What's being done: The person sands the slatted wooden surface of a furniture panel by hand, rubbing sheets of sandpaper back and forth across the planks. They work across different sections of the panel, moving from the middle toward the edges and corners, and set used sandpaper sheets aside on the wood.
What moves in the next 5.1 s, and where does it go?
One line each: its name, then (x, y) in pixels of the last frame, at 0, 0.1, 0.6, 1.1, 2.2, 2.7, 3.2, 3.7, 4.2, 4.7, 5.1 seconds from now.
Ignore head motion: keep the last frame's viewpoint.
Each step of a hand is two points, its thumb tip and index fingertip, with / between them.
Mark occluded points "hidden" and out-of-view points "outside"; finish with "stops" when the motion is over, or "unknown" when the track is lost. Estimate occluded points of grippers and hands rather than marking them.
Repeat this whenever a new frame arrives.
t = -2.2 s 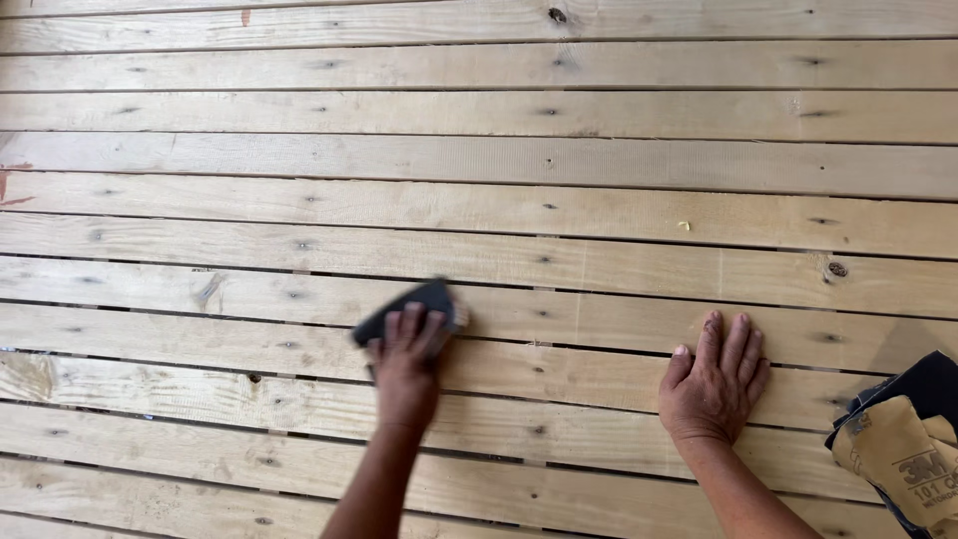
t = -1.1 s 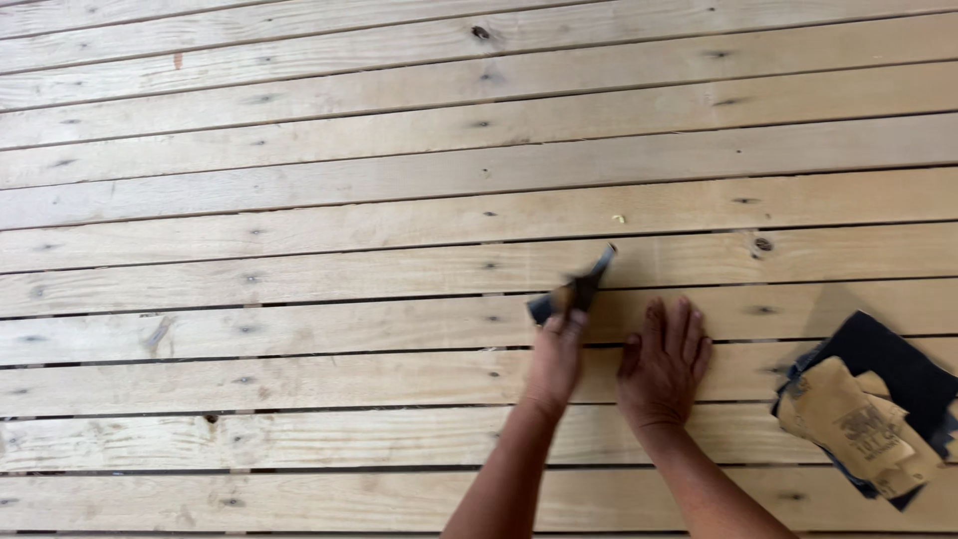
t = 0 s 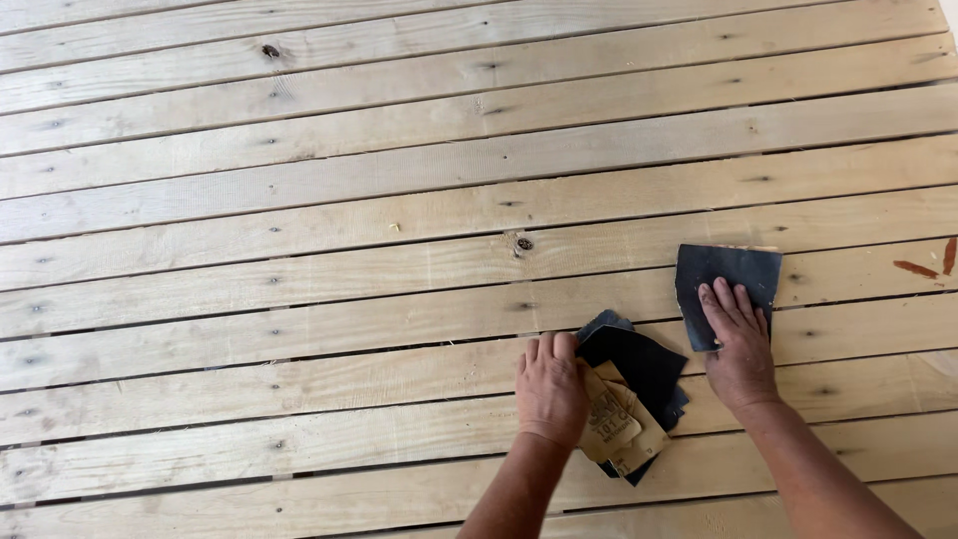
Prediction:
folded dark gray sandpaper: (726, 293) (734, 291) (654, 246) (605, 263) (670, 281) (636, 278) (658, 253) (681, 228) (651, 208) (512, 212) (384, 227)
black sandpaper sheet with tan backing: hidden hidden (538, 269) (548, 304) (648, 295) (628, 278) (569, 288) (692, 256) (591, 244) (499, 233) (430, 224)
pile of worn black and tan sandpaper sheets: (624, 398) (615, 396) (560, 368) (560, 368) (540, 360) (357, 346) (188, 328) stops
left hand: (580, 363)/(572, 344) (552, 354)/(555, 335) (450, 281)/(453, 274) (483, 256)/(484, 248) (635, 408)/(599, 335) (410, 364)/(399, 315) (419, 304)/(400, 261) (379, 278)/(342, 247) (372, 263)/(330, 241) (375, 271)/(337, 248) (373, 286)/(331, 254)
right hand: (714, 341)/(702, 279) (704, 324)/(707, 274) (656, 262)/(648, 254) (601, 283)/(572, 278) (664, 326)/(657, 267) (626, 307)/(633, 282) (602, 286)/(587, 270) (641, 261)/(663, 207) (633, 249)/(620, 204) (518, 246)/(489, 215) (395, 272)/(368, 237)

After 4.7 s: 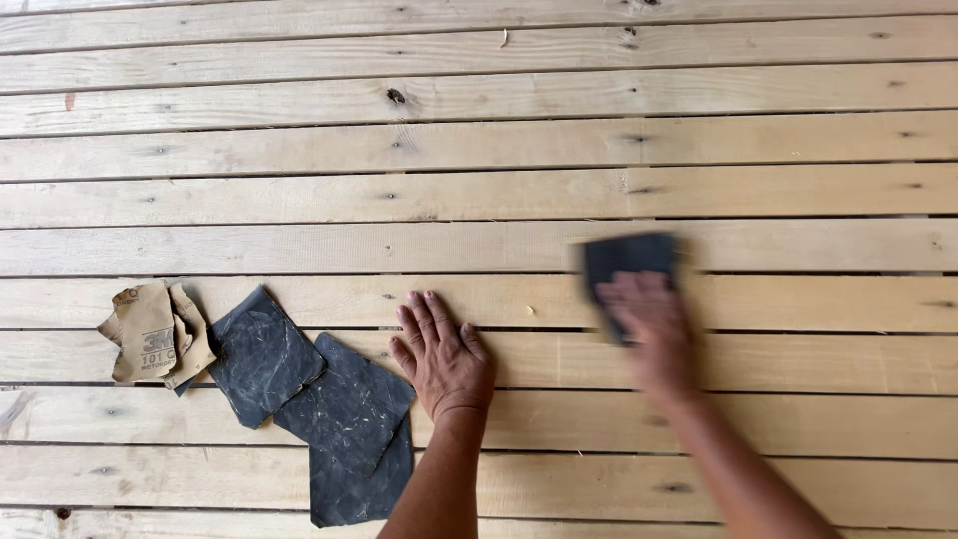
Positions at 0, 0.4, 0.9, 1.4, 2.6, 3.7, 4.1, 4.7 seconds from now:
folded dark gray sandpaper: (630, 280) (476, 274) (493, 261) (617, 223) (538, 196) (563, 241) (501, 260) (530, 288)
black sandpaper sheet with tan backing: (606, 297) (527, 277) (543, 268) hidden (587, 211) (618, 251) (554, 268) (585, 302)
left hand: (465, 324)/(425, 294) (460, 340)/(417, 300) (455, 330)/(410, 304) (458, 332)/(412, 306) (460, 335)/(414, 307) (460, 336)/(414, 309) (463, 338)/(420, 314) (452, 326)/(416, 297)
right hand: (631, 317)/(604, 280) (482, 324)/(459, 285) (497, 295)/(468, 258) (594, 256)/(586, 207) (518, 246)/(504, 202) (561, 276)/(532, 258) (501, 291)/(502, 241) (520, 328)/(508, 288)

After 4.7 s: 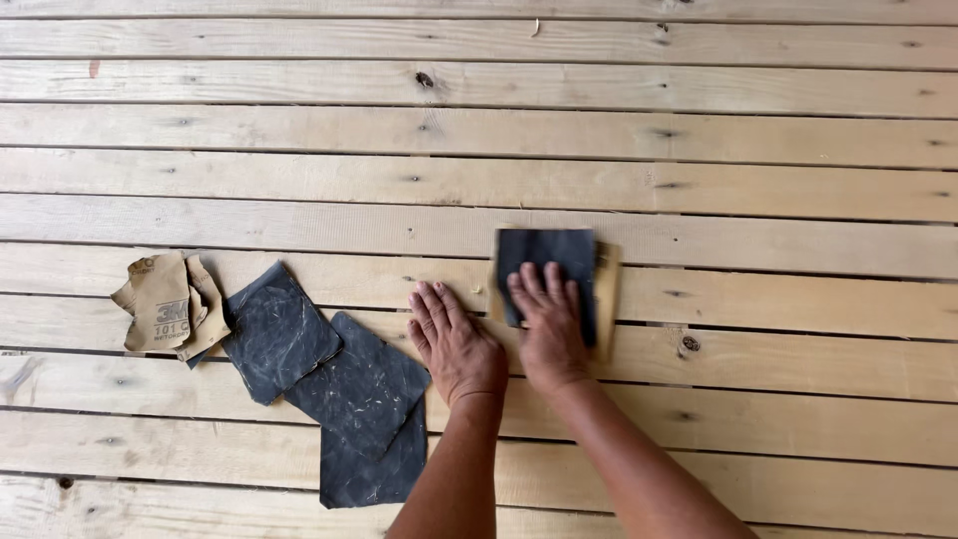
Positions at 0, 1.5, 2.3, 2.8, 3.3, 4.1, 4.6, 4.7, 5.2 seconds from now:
folded dark gray sandpaper: (546, 280) (795, 338) (748, 304) outside (690, 252) (839, 248) (691, 237) (733, 240) (690, 252)
black sandpaper sheet with tan backing: (602, 296) (844, 379) (809, 323) (776, 292) (746, 264) (908, 266) (747, 244) (797, 254) (747, 270)
left hand: (467, 313)/(432, 282) (408, 306)/(368, 277) (606, 293)/(565, 253) (650, 269)/(592, 247) (642, 280)/(586, 259) (642, 281)/(584, 262) (631, 285)/(581, 262) stops
right hand: (535, 320)/(524, 278) (748, 370)/(749, 316) (738, 349)/(731, 301) outside (700, 282)/(690, 247) (828, 285)/(824, 244) (713, 262)/(697, 235) (752, 278)/(735, 236) (681, 289)/(679, 249)

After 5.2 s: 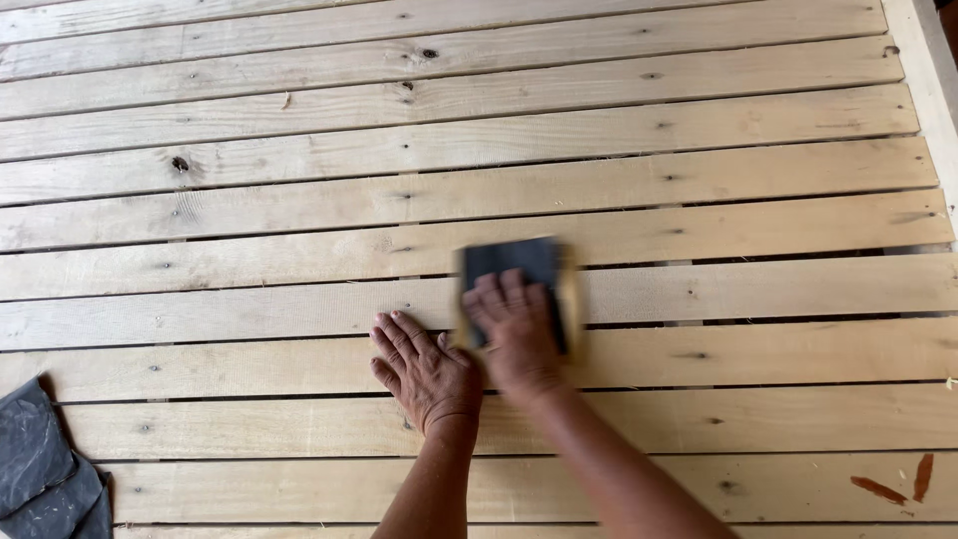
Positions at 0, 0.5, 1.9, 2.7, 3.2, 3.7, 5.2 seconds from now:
folded dark gray sandpaper: (512, 289) (748, 271) (453, 232) (446, 220) (447, 215) (465, 214) (339, 286)
black sandpaper sheet with tan backing: (567, 302) hidden (502, 241) (496, 226) (497, 223) (513, 221) (387, 283)
left hand: (443, 339)/(392, 314) (442, 332)/(392, 311) (386, 325)/(341, 295) (386, 323)/(340, 293) (388, 326)/(342, 295) (387, 325)/(343, 295) (281, 354)/(236, 321)
right hand: (509, 326)/(497, 287) (694, 286)/(698, 249) (439, 279)/(421, 235) (431, 261)/(416, 225) (438, 259)/(417, 219) (456, 258)/(433, 217) (329, 331)/(296, 286)

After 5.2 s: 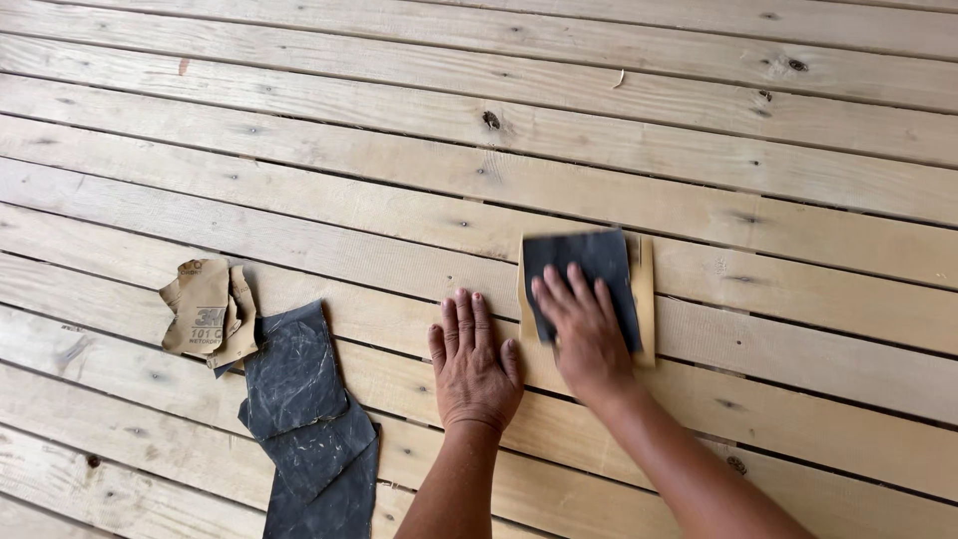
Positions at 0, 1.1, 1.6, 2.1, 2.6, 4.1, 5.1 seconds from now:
folded dark gray sandpaper: (579, 284) (525, 246) (625, 260) (509, 218) (503, 216) (746, 261) (637, 325)
black sandpaper sheet with tan backing: (639, 296) (582, 256) (685, 279) (567, 228) (561, 228) (817, 277) (703, 349)
left hand: (509, 339)/(470, 293) (517, 340)/(480, 294) (518, 341)/(478, 294) (519, 340)/(480, 295) (517, 338)/(477, 294) (493, 330)/(455, 284) (473, 315)/(437, 269)
right hand: (551, 326)/(536, 272) (497, 286)/(481, 242) (611, 312)/(597, 270) (492, 252)/(480, 239) (481, 250)/(472, 247) (710, 298)/(687, 295) (631, 364)/(613, 323)

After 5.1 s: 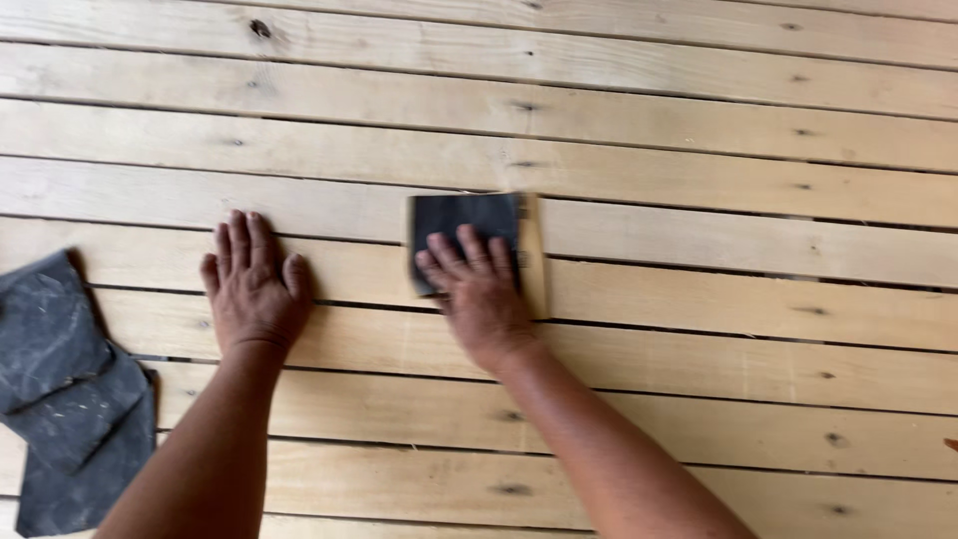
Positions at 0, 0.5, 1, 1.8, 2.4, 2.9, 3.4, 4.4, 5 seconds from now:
folded dark gray sandpaper: (467, 244) (812, 253) (938, 268) (812, 301) (811, 350) (952, 375) outside (653, 322) (618, 284)
black sandpaper sheet with tan backing: (528, 258) hidden hidden hidden hidden hidden outside (716, 342) (663, 302)
left hand: (294, 256)/(249, 213) (401, 267)/(346, 232) (587, 300)/(530, 261) (576, 303)/(519, 262) (574, 298)/(521, 259) (576, 297)/(523, 258) (576, 297)/(523, 258) (576, 294)/(535, 253) (457, 322)/(415, 278)
right hand: (467, 284)/(444, 245) (741, 239)/(785, 201) (862, 265)/(890, 220) (804, 312)/(792, 278) (769, 378)/(787, 336) (864, 380)/(886, 338) (926, 393)/(947, 356) (649, 347)/(649, 313) (593, 309)/(591, 260)

